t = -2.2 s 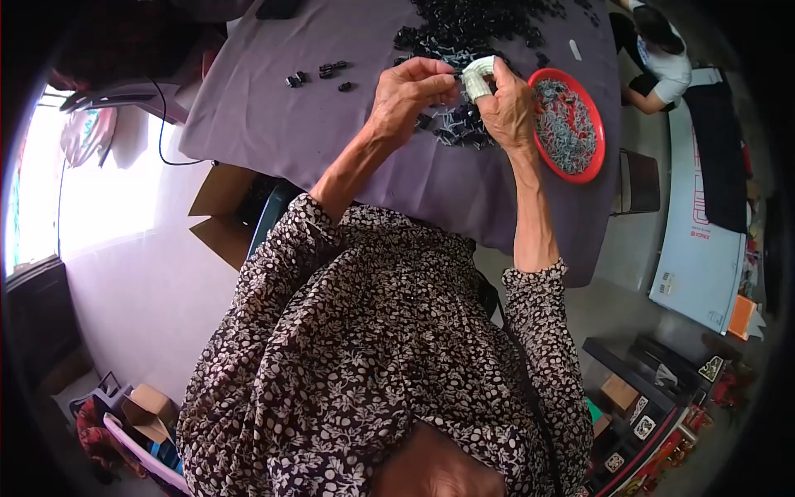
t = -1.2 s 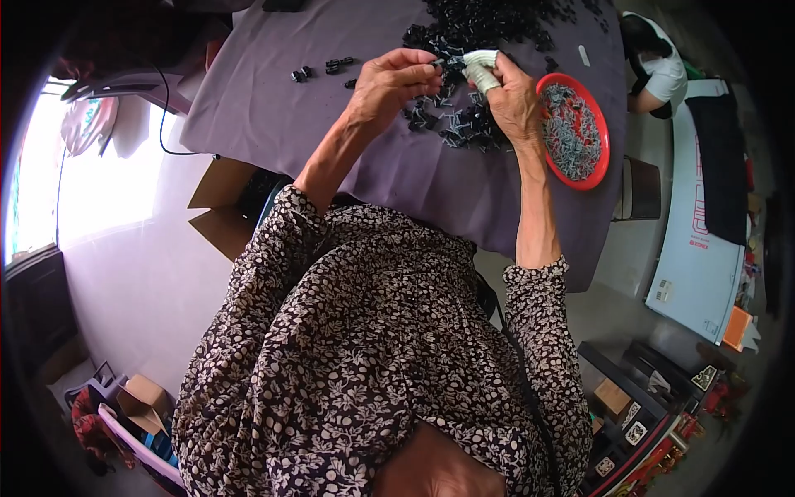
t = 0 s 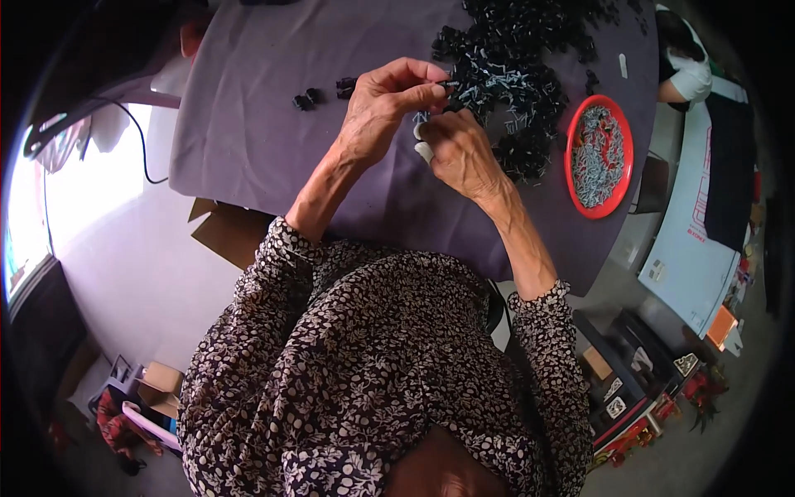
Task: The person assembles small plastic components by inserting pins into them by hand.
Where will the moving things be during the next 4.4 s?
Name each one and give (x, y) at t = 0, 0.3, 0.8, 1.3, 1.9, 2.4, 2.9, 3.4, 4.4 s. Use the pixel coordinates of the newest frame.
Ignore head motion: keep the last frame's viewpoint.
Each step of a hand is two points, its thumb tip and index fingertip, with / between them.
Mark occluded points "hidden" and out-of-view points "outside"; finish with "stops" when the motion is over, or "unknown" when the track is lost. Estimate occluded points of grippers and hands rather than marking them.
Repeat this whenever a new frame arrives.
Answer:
small black plastic component: (448, 84) (441, 84) (504, 131) (535, 165) (534, 156) (535, 153) (554, 166) (548, 158) (526, 147)
left hand: (439, 88)/(442, 79) (432, 91)/(437, 81) (494, 144)/(504, 135) (529, 173)/(533, 159) (526, 164)/(527, 149) (526, 161)/(528, 147) (542, 163)/(544, 149) (538, 157)/(541, 148) (514, 147)/(519, 140)
right hand: (428, 143)/(425, 137) (434, 142)/(437, 138) (540, 155)/(534, 140) (561, 175)/(561, 158) (540, 162)/(545, 148) (543, 159)/(541, 141) (577, 163)/(584, 148) (554, 154)/(562, 138) (525, 165)/(541, 138)

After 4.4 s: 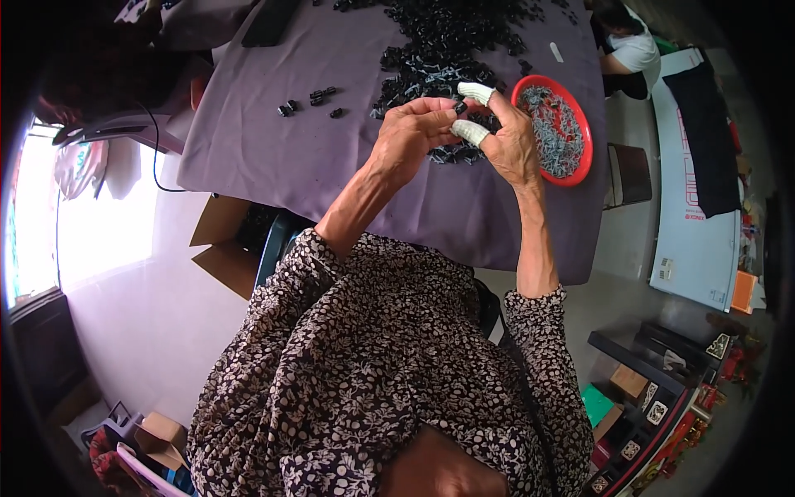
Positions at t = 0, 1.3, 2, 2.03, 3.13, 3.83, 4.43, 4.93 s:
small black plastic component: (461, 108) (456, 130) hidden hidden (317, 123) stops
heap of black plastic parts and grey pins: (435, 92) (435, 92) (435, 92) (435, 92) (435, 92) (436, 129) (435, 150) (434, 154)
left hand: (450, 110)/(455, 106) (456, 126)/(454, 127) (442, 161)/(441, 160) (441, 162)/(440, 161) (327, 120)/(322, 103) (446, 93)/(442, 77) (432, 152)/(435, 129) (461, 94)/(466, 66)
right hand: (461, 118)/(466, 93) (459, 134)/(463, 122) (447, 159)/(455, 162) (448, 162)/(455, 164) (459, 147)/(473, 117) (461, 100)/(460, 82) (450, 147)/(454, 127) (523, 154)/(522, 142)

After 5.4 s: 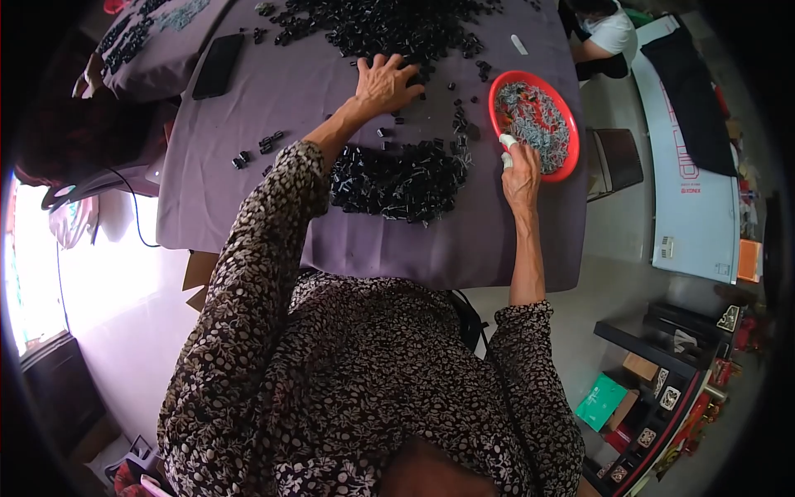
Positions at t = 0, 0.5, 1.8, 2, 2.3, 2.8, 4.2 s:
left hand: (420, 90)/(415, 70) (424, 151)/(422, 130) (405, 189)/(412, 167) (406, 175)/(414, 151) (405, 170)/(410, 147) (423, 177)/(422, 164) (438, 141)/(437, 138)
right hand: (513, 158)/(510, 145) (484, 133)/(481, 133) (466, 132)/(463, 125) (480, 136)/(476, 129) (473, 143)/(473, 137) stops

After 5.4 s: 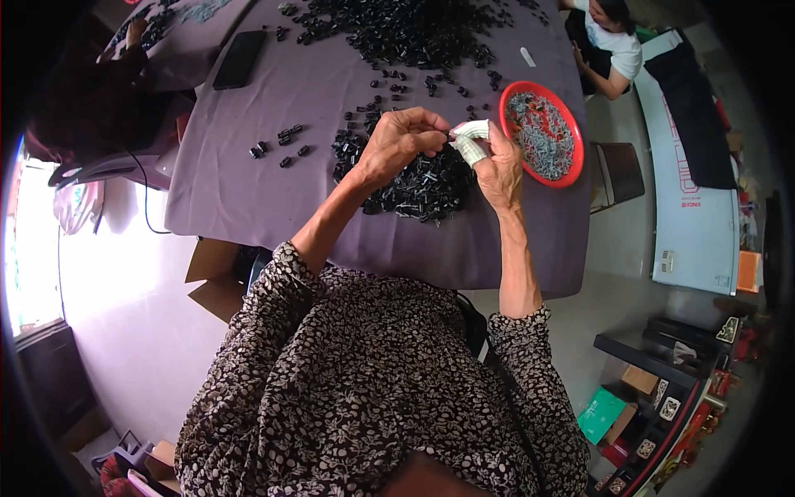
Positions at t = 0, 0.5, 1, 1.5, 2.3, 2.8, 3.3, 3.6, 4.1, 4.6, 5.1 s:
small black plastic component: (447, 134) (439, 143) (431, 148) (432, 157) (424, 186) (416, 169) (412, 155) (417, 155) (438, 151) (445, 151) (444, 149)
left hand: (442, 136)/(445, 131) (431, 144)/(433, 133) (423, 150)/(424, 137) (426, 159)/(429, 146) (420, 191)/(423, 186) (411, 174)/(412, 171) (410, 161)/(411, 157) (414, 161)/(415, 156) (430, 157)/(433, 152) (438, 159)/(443, 151) (437, 159)/(438, 148)
right hand: (464, 143)/(461, 132) (454, 149)/(448, 136) (448, 152)/(447, 144) (450, 162)/(454, 151) (442, 182)/(441, 172) (469, 138)/(467, 129) (466, 135)/(465, 129) (466, 132)/(465, 129) (474, 140)/(466, 132) (463, 149)/(458, 134) (460, 147)/(452, 136)

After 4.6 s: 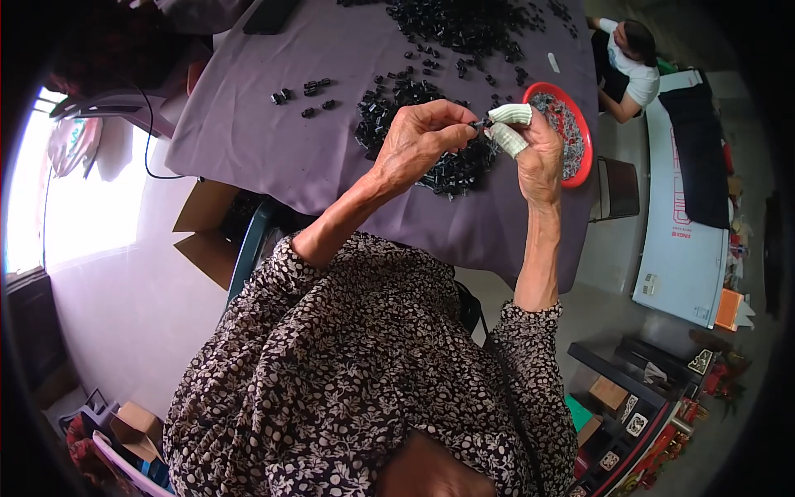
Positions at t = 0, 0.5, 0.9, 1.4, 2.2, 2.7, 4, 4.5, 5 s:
small black plastic component: (478, 125) (471, 124) (465, 127) (457, 133) hidden hidden hidden hidden (278, 93)
left hand: (472, 131)/(476, 126) (470, 132)/(470, 123) (469, 130)/(469, 129) (465, 128)/(466, 130) (471, 160)/(470, 163) (471, 176)/(468, 181) (423, 146)/(422, 139) (302, 105)/(297, 98) (462, 95)/(456, 89)
right hand: (495, 128)/(493, 113) (492, 125)/(488, 113) (480, 127)/(482, 113) (472, 134)/(480, 131) (461, 161)/(481, 164) (463, 176)/(480, 181) (472, 155)/(484, 143) (491, 121)/(493, 121) (495, 135)/(496, 133)

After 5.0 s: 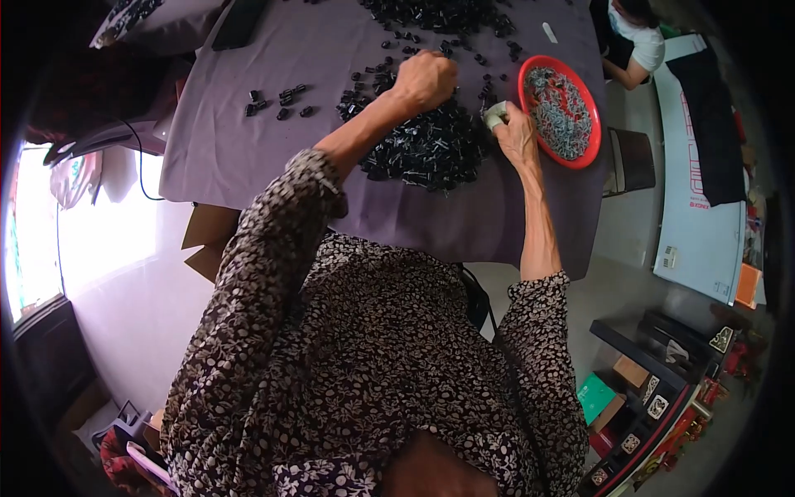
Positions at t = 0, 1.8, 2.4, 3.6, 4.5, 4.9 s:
small black plastic component: hidden (442, 101) (434, 116) (465, 107) (472, 102) (480, 100)
left hand: (451, 79)/(445, 74) (429, 110)/(435, 101) (427, 121)/(432, 116) (457, 107)/(462, 102) (466, 101)/(464, 96) (473, 109)/(475, 101)
right hand: (492, 118)/(494, 116) (470, 103)/(464, 84) (469, 148)/(470, 134) (475, 119)/(478, 106) (486, 113)/(489, 99) (499, 104)/(495, 90)

